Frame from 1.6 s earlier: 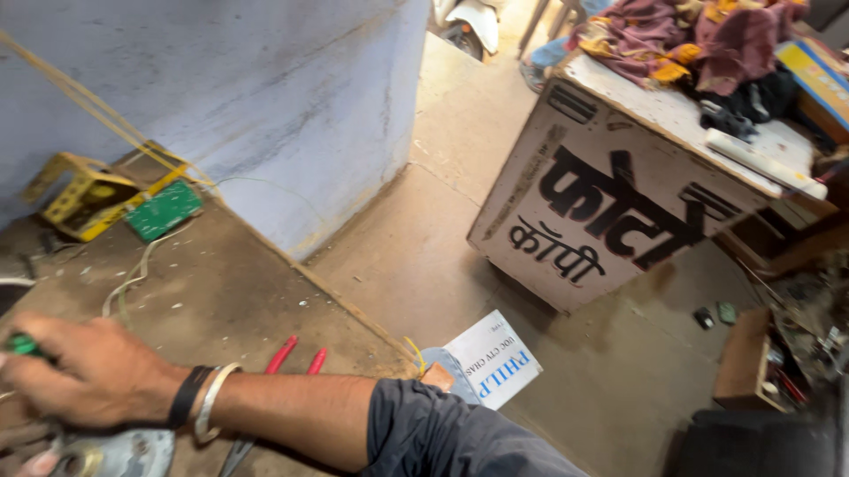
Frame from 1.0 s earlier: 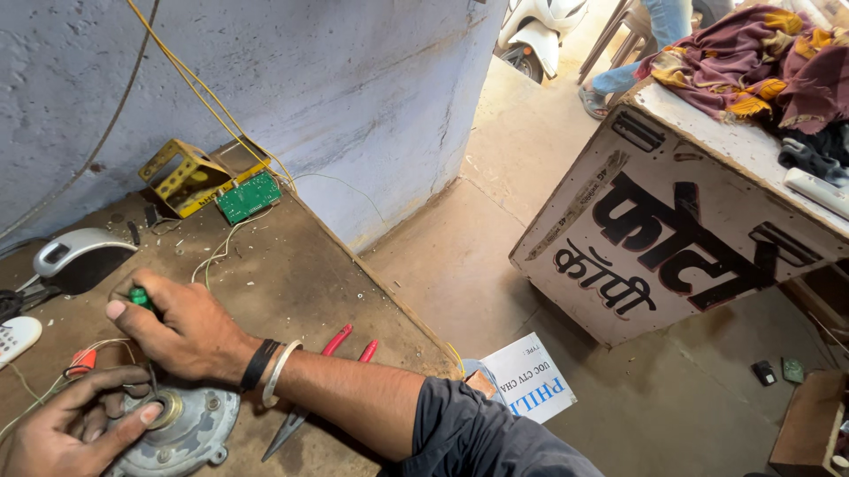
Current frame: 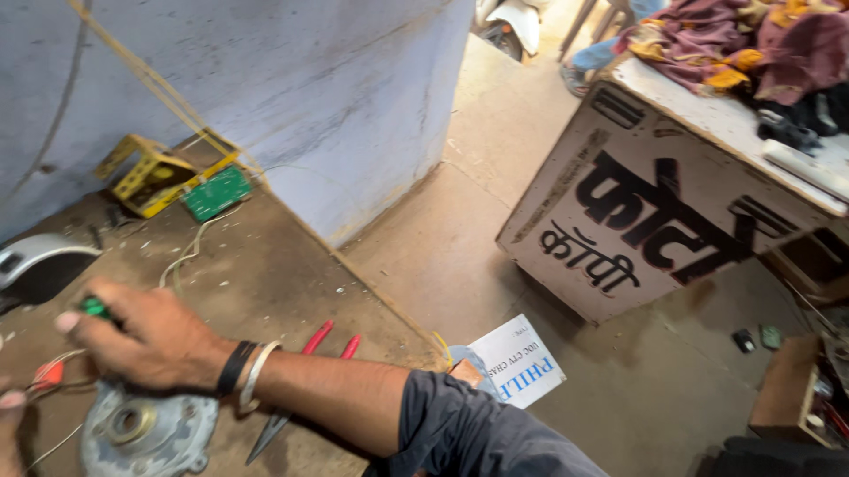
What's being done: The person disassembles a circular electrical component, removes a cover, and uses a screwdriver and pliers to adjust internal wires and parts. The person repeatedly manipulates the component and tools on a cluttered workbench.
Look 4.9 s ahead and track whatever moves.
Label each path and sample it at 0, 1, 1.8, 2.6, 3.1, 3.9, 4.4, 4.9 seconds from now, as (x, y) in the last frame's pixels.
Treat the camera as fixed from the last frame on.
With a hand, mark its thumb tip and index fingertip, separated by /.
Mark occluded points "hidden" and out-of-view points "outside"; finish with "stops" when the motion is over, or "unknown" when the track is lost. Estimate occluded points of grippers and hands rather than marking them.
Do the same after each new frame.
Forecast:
green-handled screwdriver: (97, 311) (89, 364) (106, 343) (85, 366) (96, 359) (95, 333) (106, 346) (75, 355)
round grey metal speaker driver unit: (146, 428) (146, 428) (146, 428) (133, 416) (139, 414) (151, 443) (145, 449) (140, 454)
right hand: (62, 324)/(93, 334) (41, 323)/(66, 324) (65, 311)/(73, 328) (31, 335)/(53, 336) (38, 326)/(63, 327) (84, 353)/(81, 339) (96, 348)/(95, 325) (61, 366)/(62, 343)

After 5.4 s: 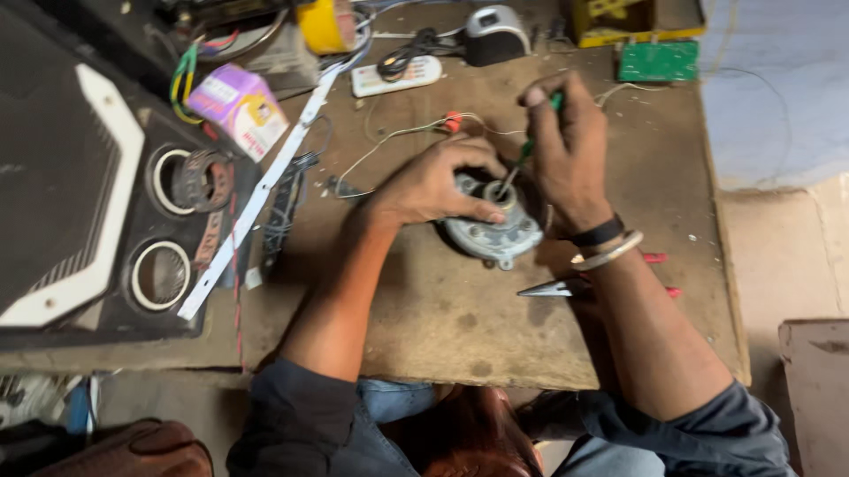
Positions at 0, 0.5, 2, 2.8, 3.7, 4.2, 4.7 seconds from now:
green-handled screwdriver: (528, 146) (526, 143) (510, 137) (502, 141) (516, 142) stops
round grey metal speaker driver unit: (494, 216) (500, 206) (458, 217) (452, 220) (491, 212) stops
left hand: (498, 225)/(499, 183) (507, 224)/(511, 180) (466, 190)/(474, 184) (461, 192)/(469, 183) (498, 229)/(504, 176) (490, 233)/(498, 180) (490, 233)/(499, 179)
right hand: (532, 91)/(529, 98) (526, 92)/(522, 106) (510, 109)/(503, 116) (502, 110)/(497, 114) (518, 91)/(516, 106) stops

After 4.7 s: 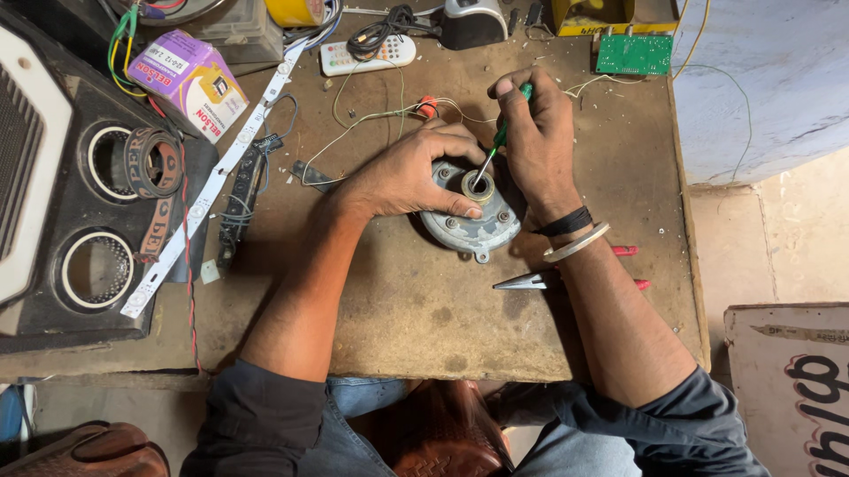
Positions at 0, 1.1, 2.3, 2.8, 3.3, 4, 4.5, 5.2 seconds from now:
green-handled screwdriver: (501, 135) (498, 143) (496, 136) (492, 142) (491, 145) (484, 156) (491, 143) (493, 143)
round grey metal speaker driver unit: (472, 203) (476, 212) (464, 218) (462, 222) (464, 221) (471, 223) (472, 213) (471, 214)
left hand: (475, 225)/(484, 171) (500, 203)/(471, 170) (484, 211)/(464, 181) (484, 212)/(462, 183) (486, 211)/(465, 183) (494, 216)/(464, 179) (499, 210)/(466, 173) (498, 207)/(466, 176)
right hand: (502, 82)/(498, 98) (501, 91)/(498, 97) (495, 104)/(490, 106) (493, 104)/(488, 106) (495, 102)/(491, 106) (494, 108)/(489, 107) (493, 91)/(488, 103) (494, 89)/(491, 101)

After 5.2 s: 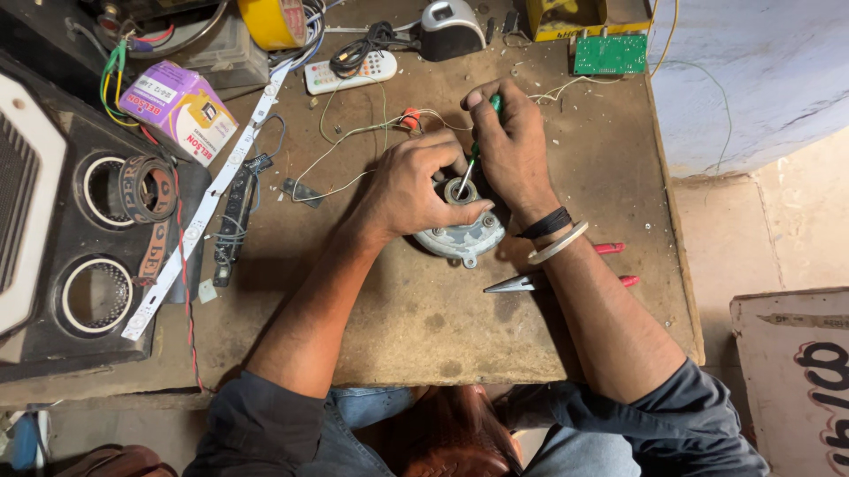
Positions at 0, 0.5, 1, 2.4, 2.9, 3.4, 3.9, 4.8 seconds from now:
green-handled screwdriver: (476, 146) (475, 146) (474, 147) (479, 163) (476, 160) (456, 152) (457, 160) (473, 159)
round grey metal speaker driver unit: (459, 216) (453, 216) (451, 216) (472, 228) (452, 234) (453, 236) (454, 237) (455, 225)
left hand: (485, 208)/(452, 179) (482, 209)/(447, 176) (480, 210)/(446, 179) (492, 217)/(482, 171) (464, 223)/(454, 202) unknown
right hand: (473, 94)/(472, 105) (471, 96)/(468, 109) (467, 97)/(468, 110) (480, 118)/(486, 110) (476, 139)/(471, 136) (450, 153)/(452, 146) (460, 151)/(462, 136) (470, 108)/(471, 118)

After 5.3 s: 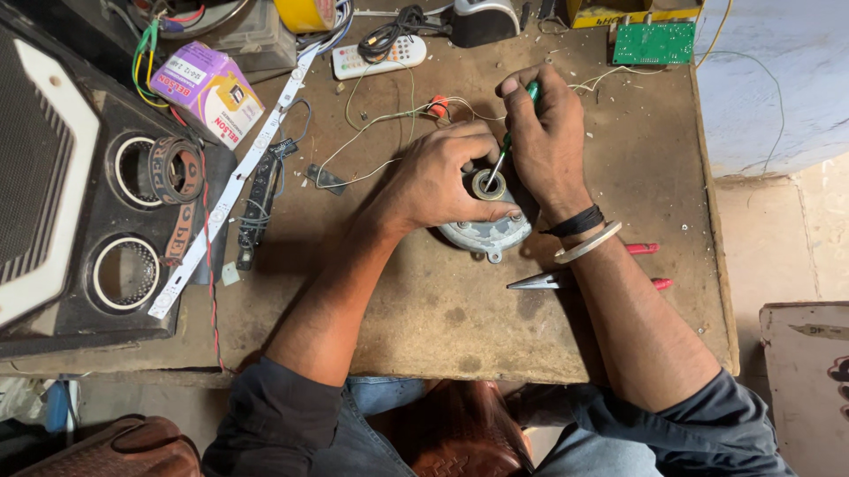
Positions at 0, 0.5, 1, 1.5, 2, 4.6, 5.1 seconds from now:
green-handled screwdriver: (508, 138) (507, 139) (506, 141) (515, 134) (554, 113) (509, 135) (507, 135)
left hand: (511, 213)/(483, 166) (511, 214)/(479, 169) (506, 201)/(480, 169) (463, 116)/(451, 140) (449, 102)/(445, 131) unknown
right hand: (509, 80)/(508, 94) (506, 83)/(507, 95) (504, 85)/(504, 98) (519, 79)/(511, 94) (563, 70)/(547, 78) (532, 97)/(512, 114) (532, 99)/(512, 113)

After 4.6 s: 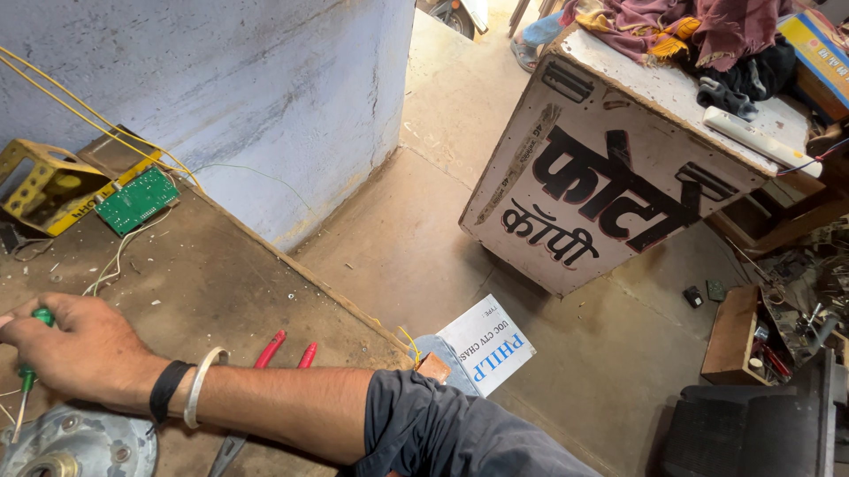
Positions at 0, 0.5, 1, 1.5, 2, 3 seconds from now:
green-handled screwdriver: (29, 364) (28, 365) (42, 359) (26, 376) outside outside
right hand: (3, 323)/(18, 341) (7, 324)/(18, 340) (16, 318)/(6, 313) outside outside (235, 471)/(171, 428)

